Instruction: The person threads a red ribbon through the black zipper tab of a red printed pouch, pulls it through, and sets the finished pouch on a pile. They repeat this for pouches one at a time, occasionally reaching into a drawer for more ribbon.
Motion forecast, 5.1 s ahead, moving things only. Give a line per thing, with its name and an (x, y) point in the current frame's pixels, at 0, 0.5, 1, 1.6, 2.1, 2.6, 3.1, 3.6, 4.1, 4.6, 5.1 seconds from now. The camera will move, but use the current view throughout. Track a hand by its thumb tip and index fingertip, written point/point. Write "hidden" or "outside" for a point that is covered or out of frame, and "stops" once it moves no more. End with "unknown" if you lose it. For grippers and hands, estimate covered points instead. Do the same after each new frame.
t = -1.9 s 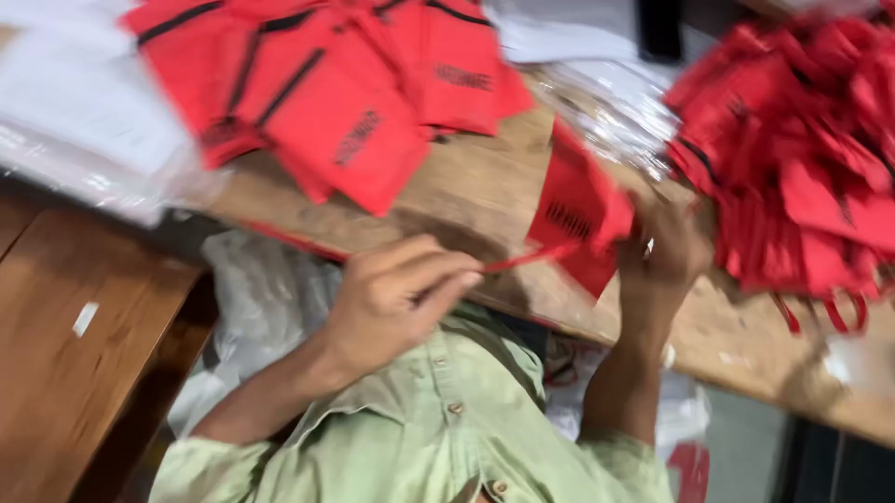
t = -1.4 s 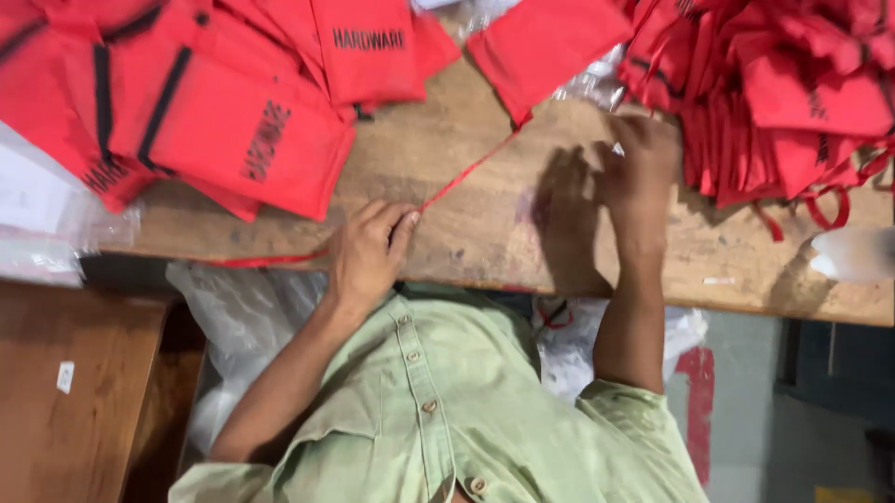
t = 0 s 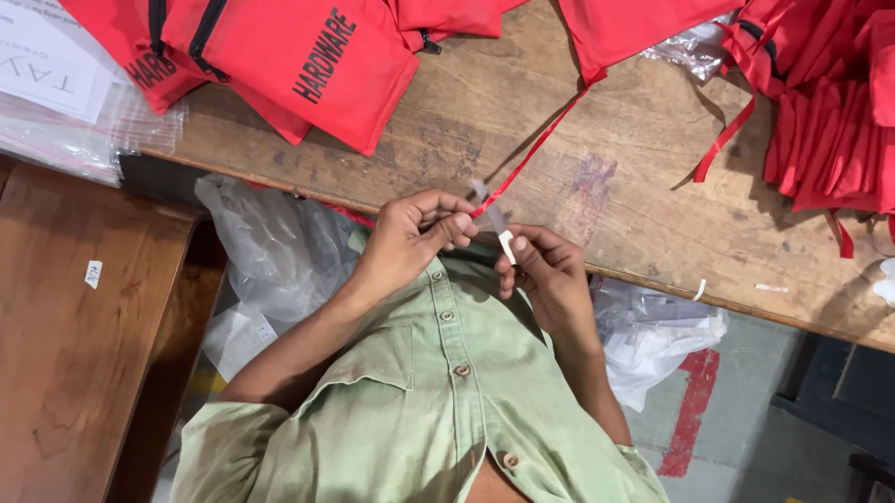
red HARDWARE pouch with ribbon: (629, 25) (629, 25) (629, 25) (629, 25) (629, 25) (629, 25) outside (737, 23) (769, 45) (793, 62) (722, 76)
long red ribbon: (480, 211) (488, 216) (489, 220) (499, 213) (491, 202) (381, 140) (391, 149) (400, 139) (423, 148) (425, 158) (433, 164)
small blade with white handle: (496, 224) (501, 247) (516, 251) (516, 225) (610, 279) (590, 174) (616, 186) (616, 186) (616, 186) (623, 165) (669, 166)
left hand: (463, 218)/(470, 212) (483, 234)/(498, 164) (484, 245)/(501, 220) (492, 217)/(487, 218) (482, 197)/(479, 198) (376, 150)/(388, 113) (387, 158)/(397, 112) (394, 154)/(405, 105) (421, 157)/(428, 162) (425, 163)/(432, 168) (432, 167)/(438, 173)
right hand: (521, 238)/(502, 230) (517, 243)/(494, 238) (524, 244)/(509, 256) (524, 258)/(517, 255) (595, 311)/(592, 305) (613, 174)/(633, 152) (650, 47)/(653, 38) (887, 67)/outside (693, 123)/(701, 111) (631, 192)/(648, 168) (676, 161)/(715, 123)

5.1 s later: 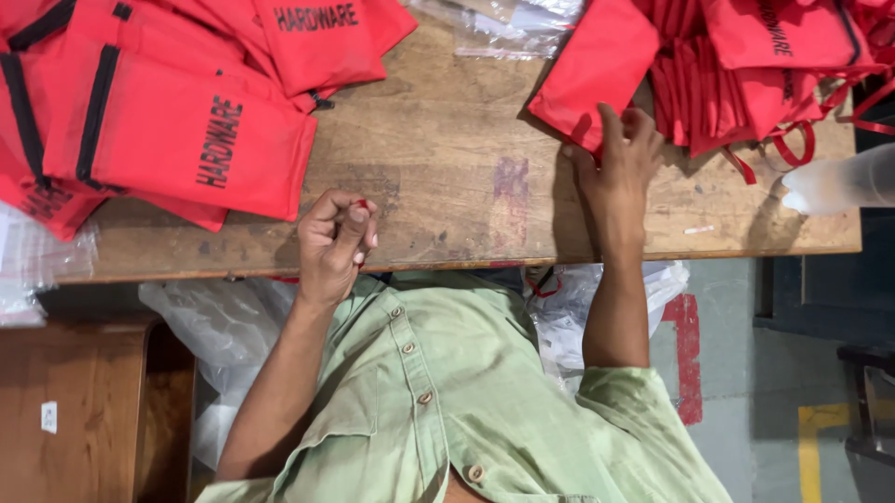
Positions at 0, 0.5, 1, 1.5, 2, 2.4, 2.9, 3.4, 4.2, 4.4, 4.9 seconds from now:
red HARDWARE pouch with ribbon: (596, 70) (704, 32) outside stops
red HARDWARE zipper pouch: (319, 34) (319, 34) (319, 34) (326, 27) (418, 126) (463, 144) (478, 126) (478, 126) (465, 112) (463, 110) (456, 114)
long red ribbon: (359, 205) (361, 207) (380, 196) (399, 224) (314, 211) (272, 204) (331, 185) (424, 167) (447, 225) (442, 236) (433, 215)
small blade with white handle: (577, 153) (617, 141) stops
left hand: (358, 209)/(367, 213) (359, 211)/(368, 214) (374, 205)/(386, 212) (391, 228)/(393, 227) (319, 224)/(333, 229) (261, 184)/(290, 196) (330, 208)/(343, 196) (390, 190)/(396, 195) (439, 172)/(439, 159) (431, 169)/(424, 158) (428, 183)/(421, 164)
right hand: (581, 150)/(602, 111) outside/(760, 10) (453, 190)/(440, 171) (305, 84)/(338, 23) (429, 48)/(421, 37) (403, 138)/(421, 63) (391, 199)/(380, 164) (458, 194)/(436, 191) (500, 188)/(480, 195) (482, 188)/(463, 188) (462, 157)/(451, 159)

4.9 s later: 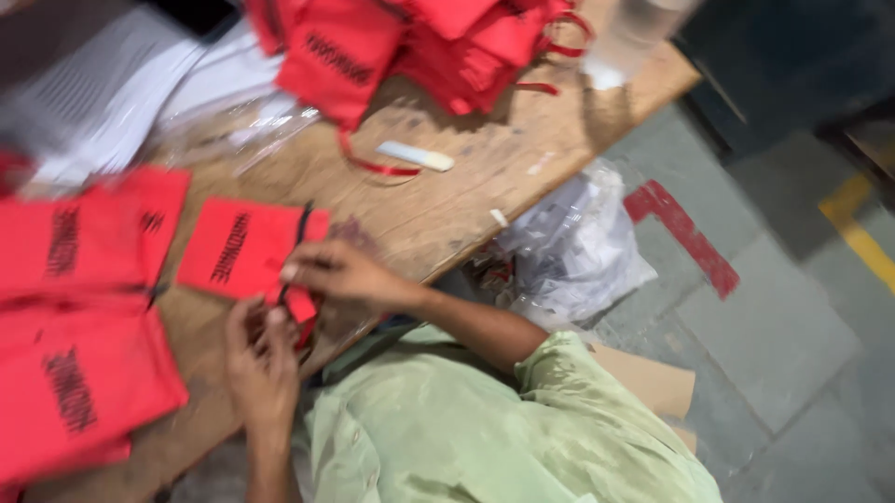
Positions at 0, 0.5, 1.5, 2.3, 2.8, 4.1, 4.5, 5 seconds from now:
red HARDWARE zipper pouch: (252, 251) (251, 264) (254, 269) stops
long red ribbon: (302, 335) (298, 267) (301, 268) (303, 266) (335, 345) (339, 354) stops
left hand: (276, 315)/(263, 302) (294, 322)/(300, 302) (310, 321)/(313, 305) (316, 323)/(316, 306) (318, 320)/(317, 306) (321, 323)/(317, 305) stops
right hand: (289, 276)/(286, 280) (312, 264)/(309, 274) (312, 265)/(306, 276) (316, 264)/(311, 274) (335, 292)/(337, 303) (328, 314)/(343, 327) (337, 326)/(333, 312) (345, 312)/(347, 314)

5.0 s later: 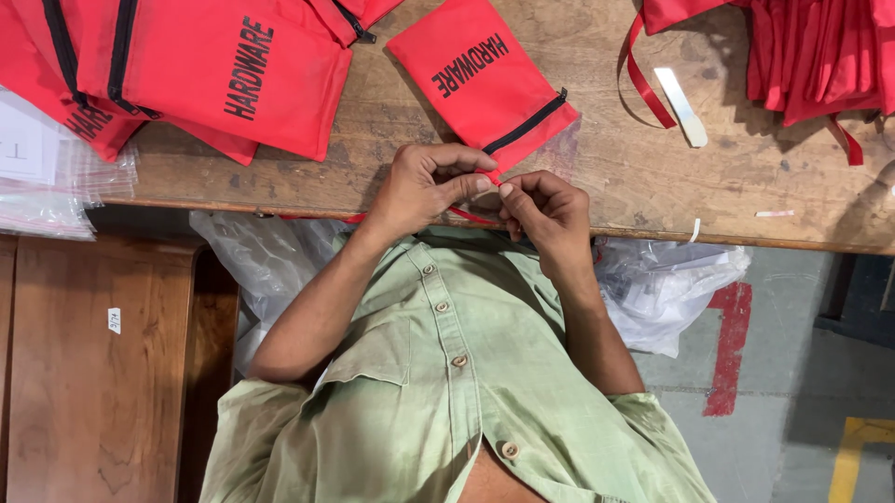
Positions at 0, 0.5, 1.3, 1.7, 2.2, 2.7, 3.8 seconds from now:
red HARDWARE zipper pouch: (481, 81) (479, 83) (484, 81) (490, 100) (478, 100) (475, 108) (482, 107)
long red ribbon: (475, 217) (476, 215) (474, 215) (474, 234) (467, 234) hidden (478, 206)
left hand: (485, 182)/(491, 166) (489, 184)/(492, 167) (481, 165)/(490, 160) (480, 170)/(499, 141) (468, 176)/(483, 136) (475, 199)/(483, 161) (469, 216)/(470, 209)
right hand: (509, 187)/(503, 189) (508, 184)/(505, 192) (504, 183)/(501, 191) (487, 206)/(503, 178) (481, 196)/(482, 177) (478, 202)/(483, 184) (504, 187)/(507, 173)

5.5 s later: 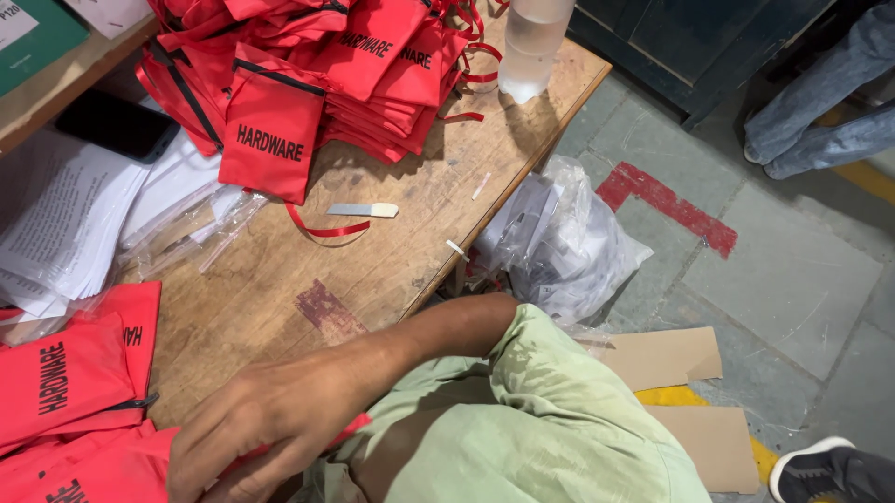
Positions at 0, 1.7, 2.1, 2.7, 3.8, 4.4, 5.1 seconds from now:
red HARDWARE zipper pouch: (266, 450) (250, 461) (272, 475) outside outside outside outside
long red ribbon: hidden hidden hidden outside (232, 440) (233, 466) (234, 494)
right hand: outside/(200, 501) (206, 499)/(188, 494) (194, 484)/(196, 498) (242, 472)/(221, 468) (278, 413)/(271, 414) (279, 425)/(254, 441) (246, 466)/(231, 454)

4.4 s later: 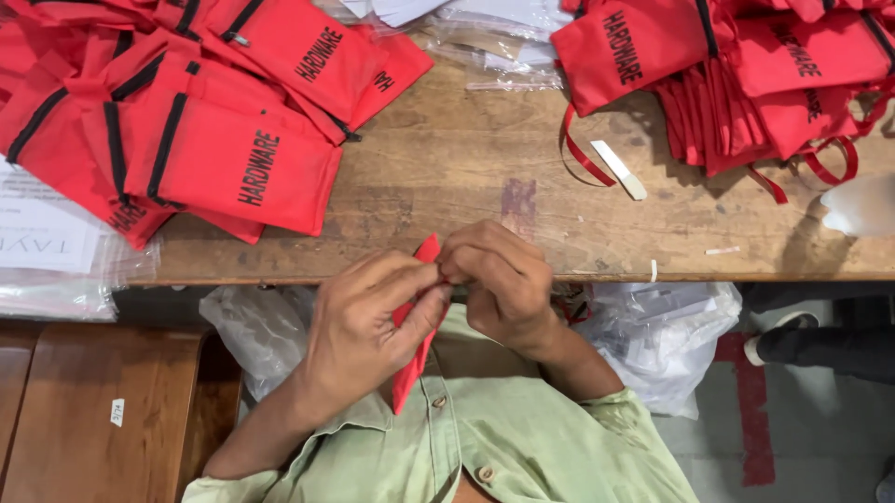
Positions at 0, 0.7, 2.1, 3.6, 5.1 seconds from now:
red HARDWARE zipper pouch: (417, 328) (402, 331) (394, 334) (378, 337) (378, 338)
long red ribbon: (397, 257) (370, 274) hidden (338, 285) (364, 288)
left hand: (445, 299)/(442, 280) (370, 273)/(361, 264) (354, 289)/(354, 279) (331, 285)/(328, 277) (327, 293)/(327, 284)
right hand: (461, 264)/(451, 260) (408, 267)/(410, 249) (391, 261)/(381, 281) (407, 299)/(410, 275) (425, 310)/(428, 289)

